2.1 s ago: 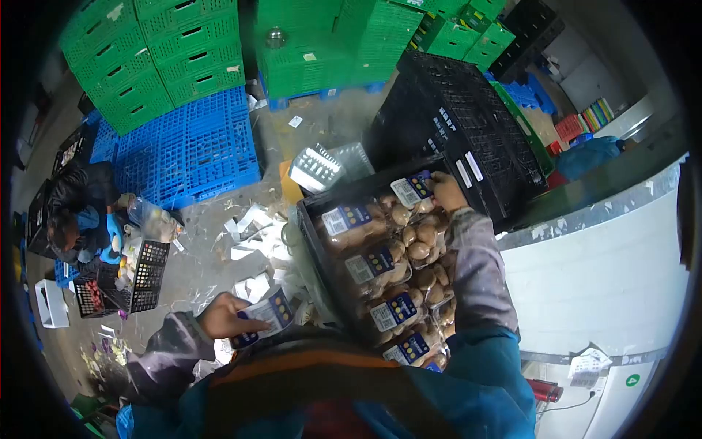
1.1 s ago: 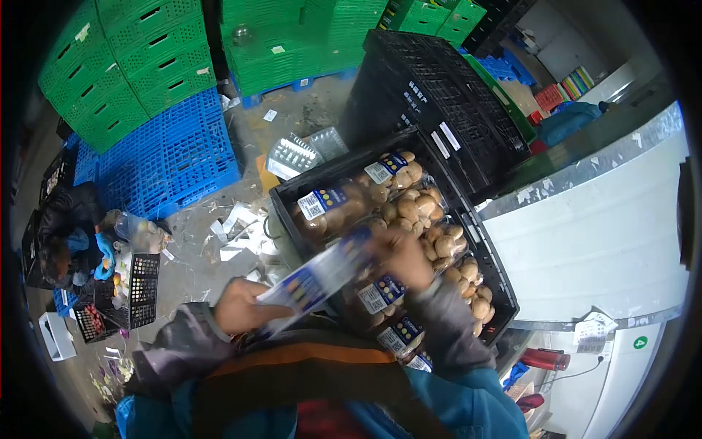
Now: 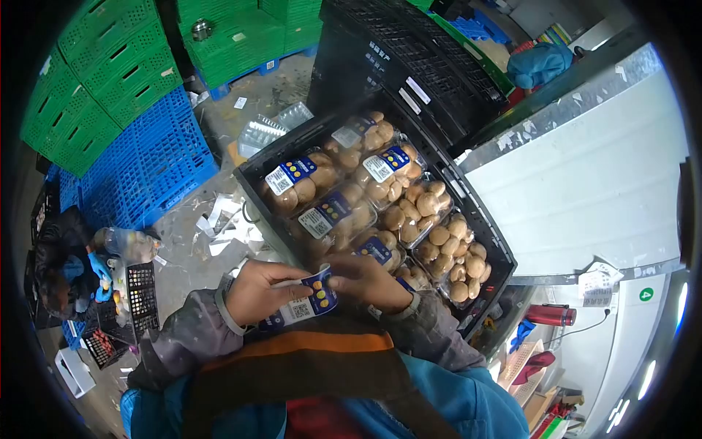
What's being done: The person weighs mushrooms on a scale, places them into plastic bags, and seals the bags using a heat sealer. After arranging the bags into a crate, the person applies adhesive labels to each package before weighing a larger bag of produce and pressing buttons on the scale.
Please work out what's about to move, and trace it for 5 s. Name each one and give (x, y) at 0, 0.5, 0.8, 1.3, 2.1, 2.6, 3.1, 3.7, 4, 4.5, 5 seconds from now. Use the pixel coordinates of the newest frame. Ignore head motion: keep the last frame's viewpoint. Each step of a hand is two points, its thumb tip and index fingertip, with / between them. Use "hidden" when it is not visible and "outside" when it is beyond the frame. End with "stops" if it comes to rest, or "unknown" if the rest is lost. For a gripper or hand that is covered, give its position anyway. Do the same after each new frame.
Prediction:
blue label backing strip: (296, 306) (296, 306) (285, 297) (280, 304) (302, 300) (319, 307) (324, 298) (263, 294) (246, 291) (215, 305) hidden
blue product label: (307, 300) (309, 298) (334, 271) (415, 203) stops
blue product label: hidden hidden hidden hidden (351, 274) (450, 237) stops
blue product label: hidden hidden hidden hidden hidden hidden (326, 298) (479, 260) (473, 266) stops
left hand: (311, 291)/(308, 284) (310, 295)/(318, 282) (304, 301)/(293, 301) (272, 319)/(272, 310) (318, 302)/(301, 302) (306, 307)/(306, 294) (339, 292)/(331, 277) (259, 287)/(255, 287) (238, 285)/(234, 282) (208, 303)/(202, 298) (219, 310)/(216, 305)
right hand: (326, 281)/(321, 269) (331, 297)/(326, 291) (359, 254)/(358, 252) (422, 203)/(426, 183) (381, 262)/(378, 260) (454, 236)/(461, 218) (370, 312)/(374, 279) (482, 257)/(486, 246) (475, 268)/(485, 254) (470, 279)/(486, 259) (439, 337)/(457, 322)

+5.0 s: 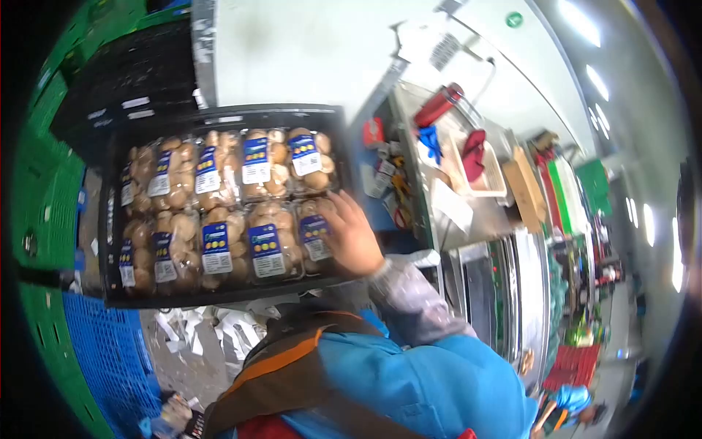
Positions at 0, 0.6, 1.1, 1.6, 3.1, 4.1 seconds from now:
strip of small white stickers: hidden (419, 256) (434, 253) (444, 263) (292, 359) (259, 354)
left hand: (234, 383)/(230, 382) (234, 352)/(234, 348) (440, 259)/(426, 251) (447, 265)/(443, 246) (278, 350)/(281, 351) (258, 359)/(256, 357)
right hand: (326, 234)/(321, 210) (437, 249)/(440, 247) (418, 306)/(415, 303) (456, 273)/(457, 261) (300, 264)/(295, 263) (245, 253)/(240, 250)

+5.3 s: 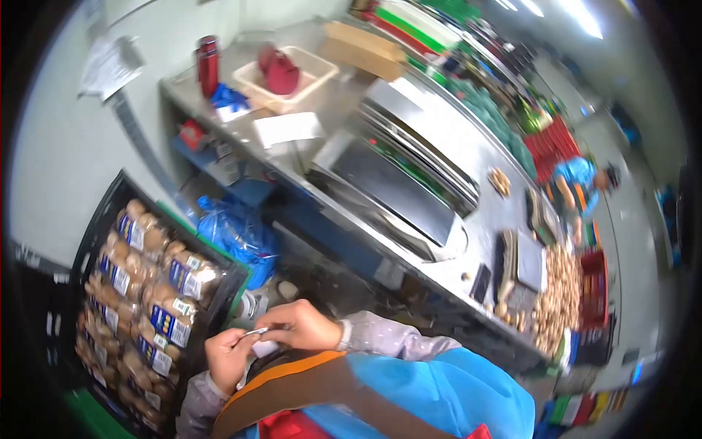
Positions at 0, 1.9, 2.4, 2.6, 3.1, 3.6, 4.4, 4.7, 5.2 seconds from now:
strip of small white stickers: (259, 341) hidden (446, 299) (431, 308) (437, 308) (447, 304) (463, 307) (485, 309) (480, 309)
plastic bag of fruit: outside outside (568, 272) (556, 256) (547, 256) (544, 266) stops
left hand: (254, 336)/(255, 339) (462, 296)/(457, 296) (444, 295)/(442, 298) (428, 304)/(426, 307) (436, 303)/(433, 307) (447, 296)/(445, 299) (463, 302)/(462, 303) (485, 304)/(483, 306) (477, 308)/(476, 310)
right hand: (266, 339)/(260, 328) (582, 347)/(583, 340) (597, 260)/(597, 257) (582, 250)/(581, 247) (564, 253)/(563, 251) (554, 280)/(556, 274) (538, 294)/(540, 293) (511, 307)/(509, 300) (528, 307)/(535, 303)

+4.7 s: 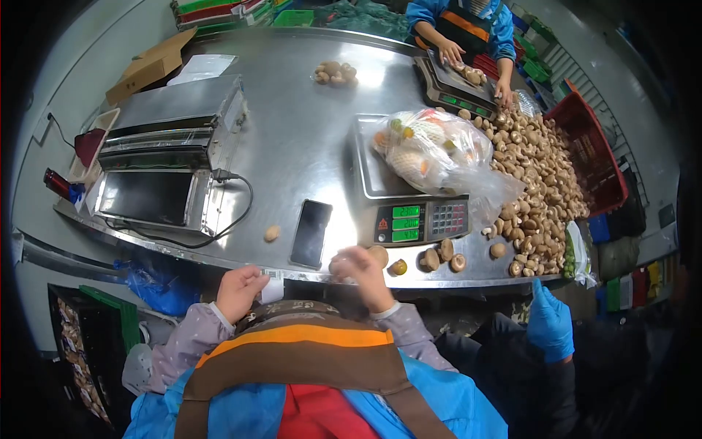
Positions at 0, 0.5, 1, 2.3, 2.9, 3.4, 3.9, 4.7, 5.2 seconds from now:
strip of small white stickers: (271, 286) (269, 286) (277, 285) (277, 296) (227, 309) (152, 337) (106, 302) (107, 395) outside
left hand: (264, 279)/(263, 283) (256, 287)/(258, 291) (264, 289)/(264, 295) (275, 289)/(274, 292) (224, 310)/(224, 316) (154, 337)/(154, 342) (104, 298)/(110, 301) (109, 393)/(112, 393) outside
right hand: (352, 261)/(352, 247) (447, 231)/(461, 219) (440, 234)/(448, 221) (286, 290)/(285, 281) (232, 310)/(231, 300) (154, 343)/(154, 337) (104, 298)/(105, 293) (65, 353)/(64, 354) (98, 400)/(97, 400)

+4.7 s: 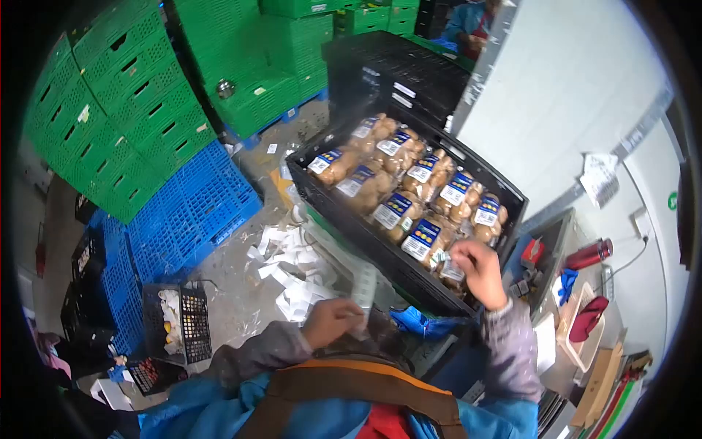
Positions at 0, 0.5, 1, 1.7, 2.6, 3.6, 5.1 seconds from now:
strip of small white stickers: (362, 296) (255, 326) (304, 258) (256, 307) (283, 256) (315, 236) (365, 240)
left hand: (360, 319)/(360, 316) (255, 327)/(250, 317) (301, 257)/(302, 257) (264, 310)/(255, 301) (292, 269)/(289, 261) (319, 249)/(318, 236) (367, 234)/(365, 232)
right hand: (455, 259)/(455, 255) (373, 193)/(373, 188) (324, 239)/(321, 228) (340, 169)/(342, 165) (382, 129)/(384, 125) (413, 153)/(415, 150) (423, 191)/(423, 184)

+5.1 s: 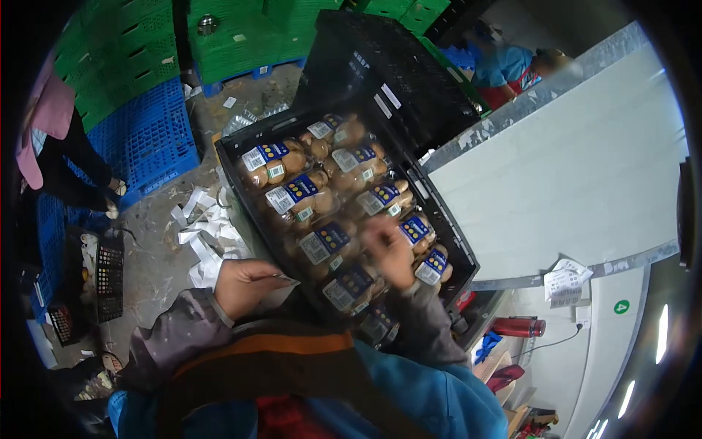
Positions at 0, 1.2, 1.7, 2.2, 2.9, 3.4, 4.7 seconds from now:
strip of small white stickers: (279, 291) (309, 292) (299, 321) (203, 271) hidden hidden hidden
small white QR sticker: hidden (312, 284) (362, 316) (455, 281) (460, 296) hidden hidden
left hand: (283, 284)/(282, 279) (309, 299)/(305, 295) (294, 320)/(294, 316) (205, 301)/(197, 295) (265, 321)/(272, 319) (439, 400)/(463, 401) outside
right hand: (368, 238)/(371, 230) (322, 300)/(324, 289) (373, 315)/(374, 309) (456, 288)/(457, 285) (387, 382)/(393, 375) outside outside

